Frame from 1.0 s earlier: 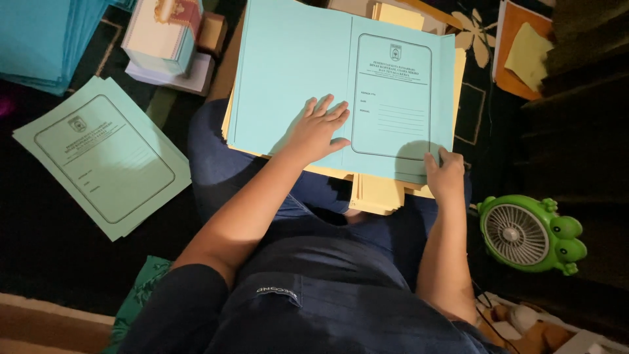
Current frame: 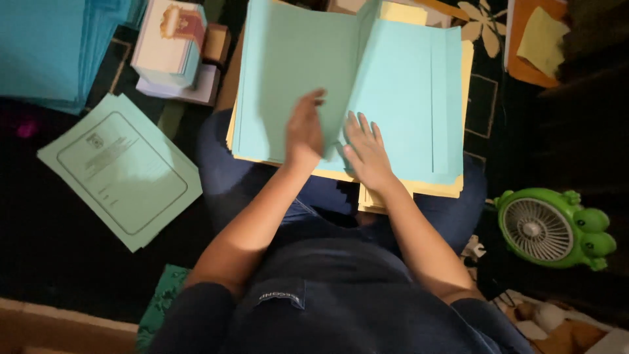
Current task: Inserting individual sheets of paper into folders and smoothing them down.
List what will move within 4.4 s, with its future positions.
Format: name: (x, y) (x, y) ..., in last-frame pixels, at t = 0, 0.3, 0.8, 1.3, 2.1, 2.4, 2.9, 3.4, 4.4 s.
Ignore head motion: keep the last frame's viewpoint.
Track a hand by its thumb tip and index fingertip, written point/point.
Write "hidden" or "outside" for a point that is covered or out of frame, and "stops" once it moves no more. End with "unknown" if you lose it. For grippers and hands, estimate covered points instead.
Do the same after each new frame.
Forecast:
light blue printed folder: (378, 90) (368, 89) (360, 83) (359, 81) (368, 99) (369, 91) (364, 89) (355, 83) (371, 77)
left hand: (315, 109)/(322, 95) (364, 162)/(377, 139) (334, 123)/(328, 99) (332, 125)/(327, 96) (336, 127)/(329, 102) (334, 125)/(328, 102) (363, 124)/(361, 99) (364, 123)/(362, 95) (374, 39)/(364, 14)
right hand: (347, 150)/(341, 130) (342, 148)/(343, 120) (335, 110)/(342, 84) (338, 49)/(346, 27) (431, 120)/(443, 103) (456, 131)/(451, 113) (416, 128)/(437, 110) (424, 48)/(437, 29) (425, 107)/(441, 88)

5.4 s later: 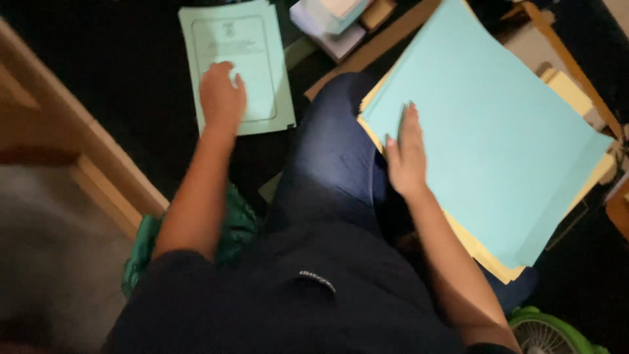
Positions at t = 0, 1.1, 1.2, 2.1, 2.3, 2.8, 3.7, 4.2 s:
light blue printed folder: (236, 69) (202, 13) (230, 5) (512, 179) (512, 177) (509, 174) (524, 169) (506, 153)
left hand: (241, 78)/(234, 70) (147, 53)/(150, 35) (172, 54)/(166, 38) (461, 190)/(473, 157) (460, 192)/(475, 158) (458, 193)/(475, 160) (454, 186)/(469, 158) (544, 149)/(589, 125)
right hand: (385, 142)/(403, 112) (256, 89)/(280, 66) (316, 94)/(324, 74) (525, 253)/(541, 243) (526, 253)/(541, 243) (520, 251)/(530, 247) (559, 203)/(529, 185) (440, 180)/(467, 159)

